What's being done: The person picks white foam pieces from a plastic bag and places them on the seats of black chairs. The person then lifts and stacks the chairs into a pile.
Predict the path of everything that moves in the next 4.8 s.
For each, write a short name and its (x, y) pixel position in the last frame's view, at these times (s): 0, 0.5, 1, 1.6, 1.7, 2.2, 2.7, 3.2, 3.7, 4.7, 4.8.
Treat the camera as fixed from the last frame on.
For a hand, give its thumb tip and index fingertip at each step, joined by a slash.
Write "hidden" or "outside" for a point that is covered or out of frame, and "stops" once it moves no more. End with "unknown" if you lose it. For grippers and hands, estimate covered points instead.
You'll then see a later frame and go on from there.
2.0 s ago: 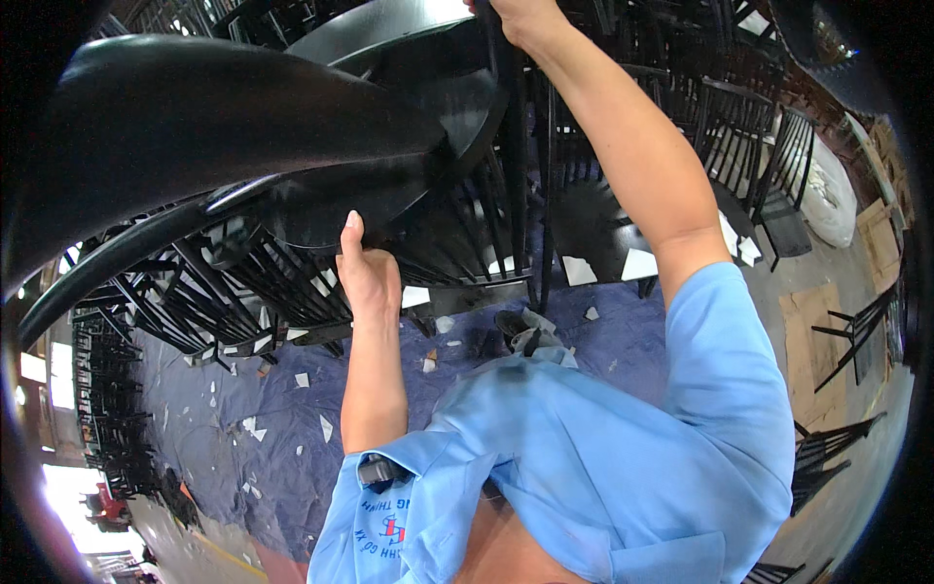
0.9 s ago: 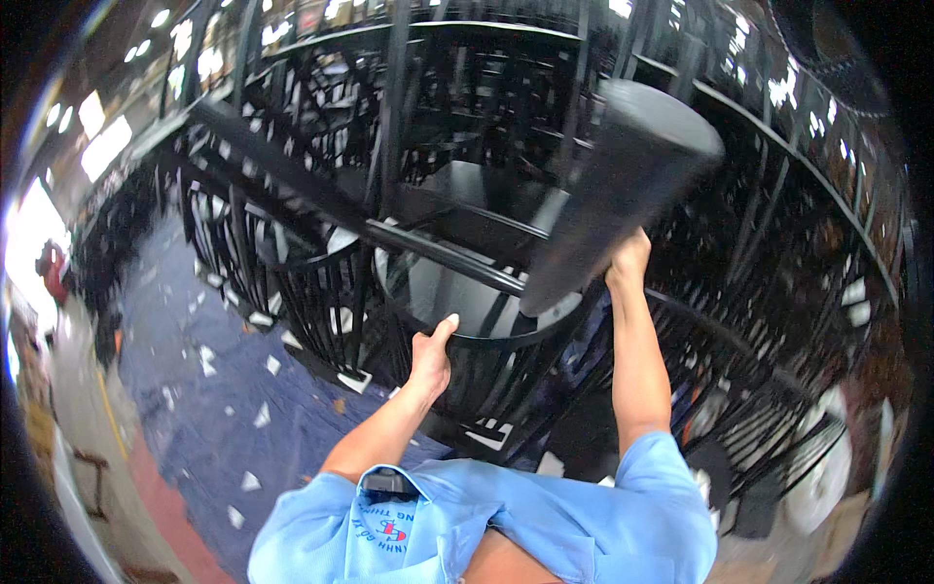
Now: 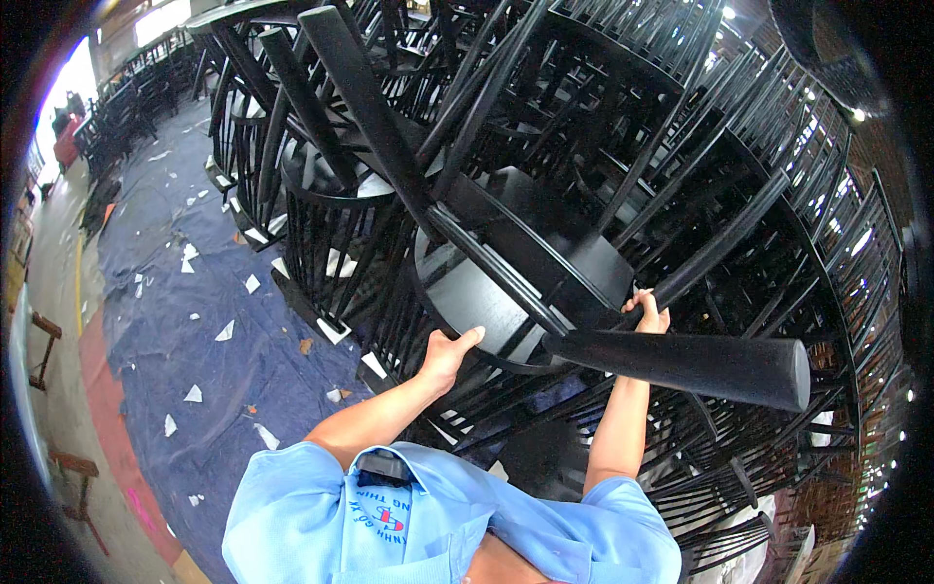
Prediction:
black spindle-back chair: (518, 285) (510, 288) (509, 302) (519, 316) (519, 316) (519, 316) (509, 315) (496, 321) (490, 324) (481, 325) (482, 322)
left hand: (483, 331)/(477, 326) (478, 338)/(472, 333) (484, 336)/(481, 339) (371, 369)/(374, 372) (357, 382)/(360, 385) (371, 368)/(366, 367) (370, 364)/(370, 361) (373, 385)/(368, 378) (435, 453)/(445, 445) stops
right hand: (643, 292)/(645, 295) (632, 304)/(634, 309) (635, 308)/(636, 310) (493, 438)/(491, 441) (453, 440)/(456, 441) (432, 406)/(438, 413) (457, 407)/(452, 412) stops

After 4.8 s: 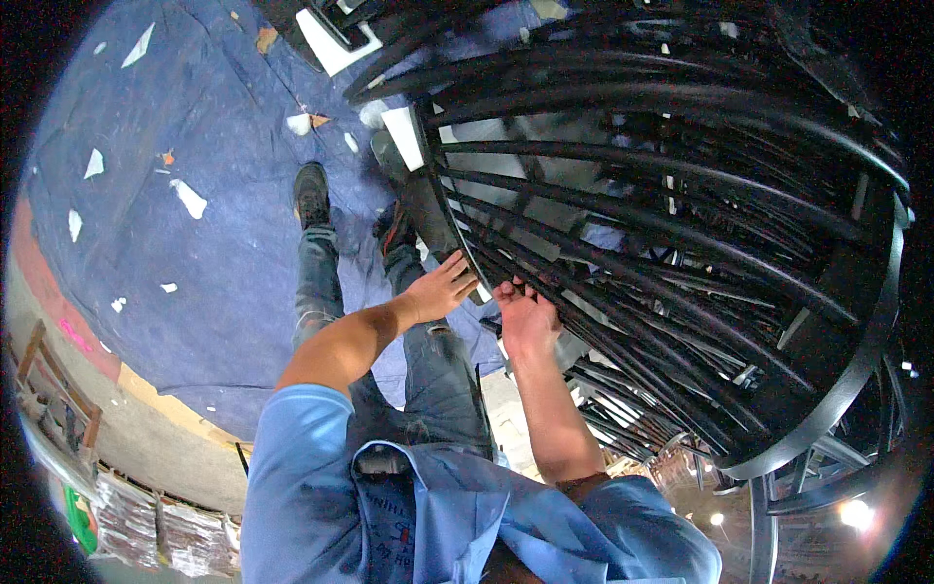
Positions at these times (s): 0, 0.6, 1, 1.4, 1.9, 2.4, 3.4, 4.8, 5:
black spindle-back chair: (708, 263) (715, 267) (714, 256) (693, 230) (790, 189) (640, 542) stops
left hand: (459, 297)/(477, 279) (393, 144)/(376, 129) (402, 126)/(389, 124) (410, 122)/(404, 122) (363, 163)/(345, 151) (255, 340)/(255, 334) (262, 401)/(268, 397) (323, 452)/(327, 449) (290, 458)/(292, 455)
right hand: (544, 276)/(535, 288) (543, 274)/(530, 282) (546, 282)/(535, 290) (540, 276)/(530, 272) (535, 240)/(519, 234) (459, 183)/(444, 192) (149, 339)/(157, 329) (212, 398)/(216, 386) (196, 401)/(204, 394)

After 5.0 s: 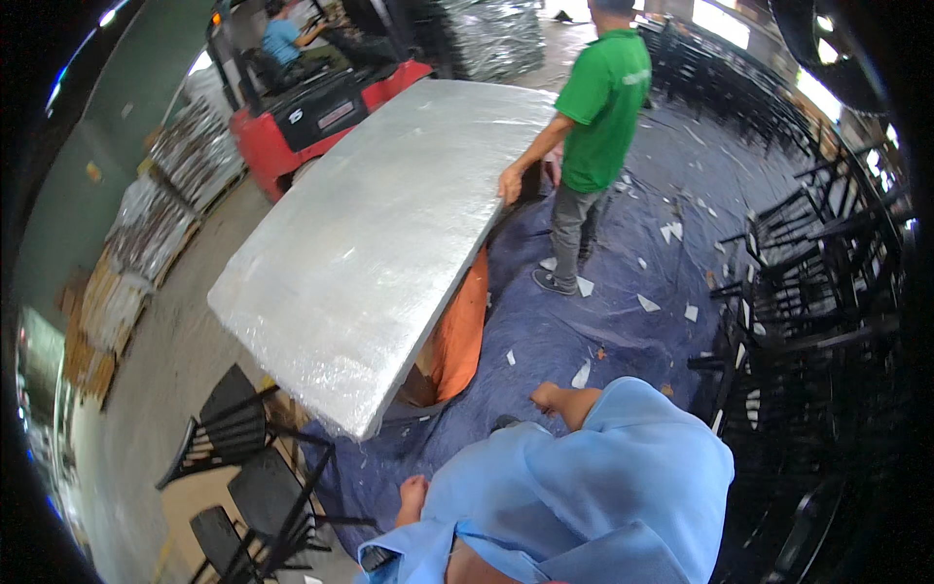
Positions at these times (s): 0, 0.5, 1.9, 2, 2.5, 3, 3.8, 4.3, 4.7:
black spindle-back chair: (277, 504) (277, 504) (257, 554) (260, 558) (263, 538) (284, 581) outside outside outside
left hand: (423, 476)/(424, 478) (424, 491)/(425, 494) (481, 558)/(485, 554) (471, 548)/(475, 544) outside/(451, 581) (454, 560)/(459, 553) (536, 513)/(532, 509) (550, 550)/(547, 547) outside
right hand: (528, 399)/(534, 407) (446, 397)/(444, 394) outside outside (222, 583)/(232, 582) outside outside unknown

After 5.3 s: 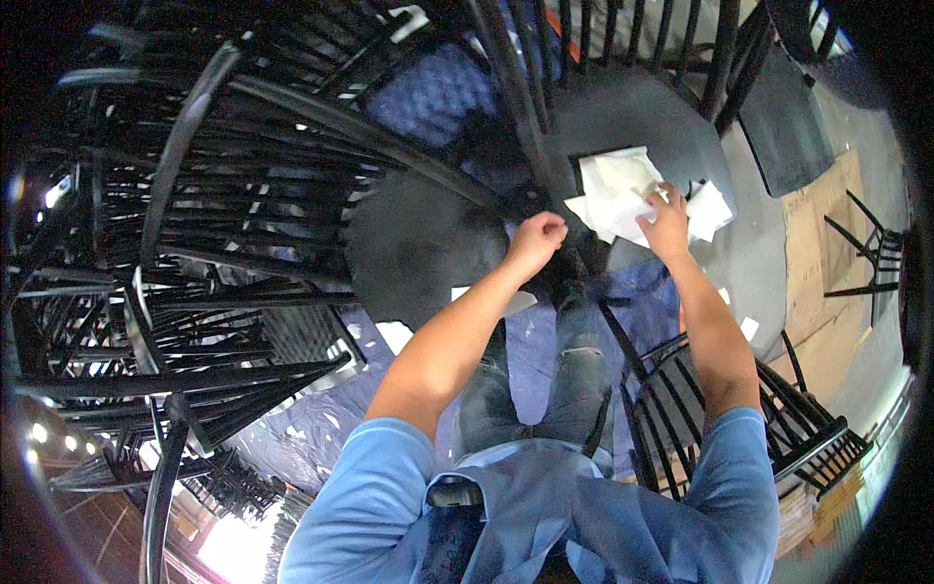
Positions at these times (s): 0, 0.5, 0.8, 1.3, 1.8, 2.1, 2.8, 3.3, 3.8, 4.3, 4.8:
white foam piece with a rounded corner: (619, 175) (597, 174) (576, 177) (549, 235) (262, 293) (182, 289) (161, 235) (153, 232) (160, 233) (151, 241) (143, 250)
white square foam piece: (630, 216) (625, 213) (691, 230) (755, 218) (671, 227) (401, 152) (217, 74) (223, 71) (220, 76) (236, 66) (224, 65)
left hand: (564, 231)/(560, 228) (600, 186)/(595, 185) (576, 183)/(576, 181) (541, 235)/(537, 235) (302, 299)/(305, 284) (189, 293)/(192, 276) (164, 237)/(159, 235) (155, 237)/(154, 237) (162, 232)/(167, 236) (150, 239)/(161, 241) (147, 256)/(160, 254)
right hand: (640, 220)/(647, 203) (638, 216)/(637, 197) (700, 234)/(696, 220) (765, 218)/(772, 219) (685, 216)/(691, 212) (474, 100)/(485, 44) (270, 23)/(285, 0) (276, 37)/(287, 5) (269, 36)/outside (290, 27)/outside (262, 28)/outside

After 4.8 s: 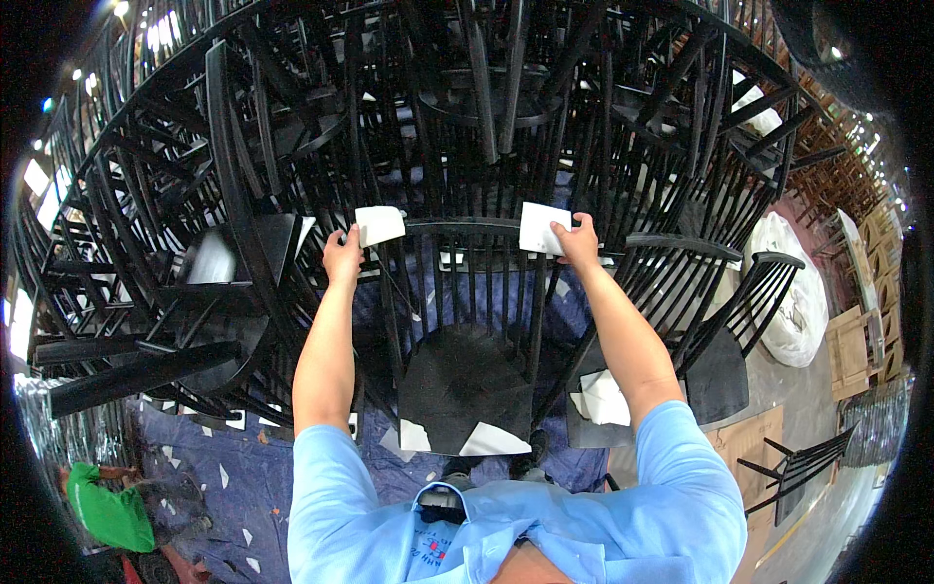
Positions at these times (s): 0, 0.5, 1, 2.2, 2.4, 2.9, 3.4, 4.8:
black spindle-back chair: (638, 515) (638, 515) (638, 515) outside outside outside outside outside
left hand: (358, 225)/(344, 231) (343, 250)/(329, 253) (354, 318)/(351, 316) (536, 545)/(535, 542) (550, 566)/(547, 564) (570, 579)/(569, 568) (589, 582)/(586, 580) outside
right hand: (553, 224)/(575, 217) (567, 217)/(583, 220) (707, 381)/(721, 381) outside outside unknown

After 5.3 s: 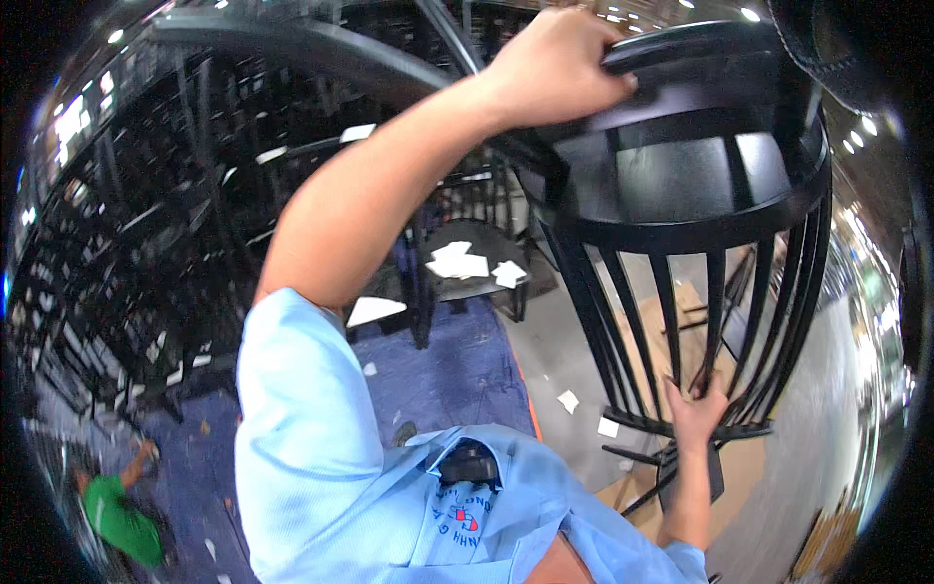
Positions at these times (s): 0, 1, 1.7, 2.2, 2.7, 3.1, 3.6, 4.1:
black spindle-back chair: (664, 204) (347, 157) (334, 156) (326, 167) (332, 170) (330, 169) (331, 171) (349, 202)
left hand: (619, 90)/(616, 80) (307, 127)/(313, 120) (316, 147)/(317, 140) (303, 152)/(307, 148) (310, 154)/(310, 148) (311, 156)/(312, 151) (314, 160)/(315, 154) (320, 149)/(320, 135)
right hand: (669, 382)/(696, 373) (338, 281)/(359, 275) (337, 271)/(354, 262) (334, 277)/(349, 266) (336, 273)/(352, 265) (336, 272)/(350, 262) (340, 276)/(353, 262) (338, 262)/(353, 257)

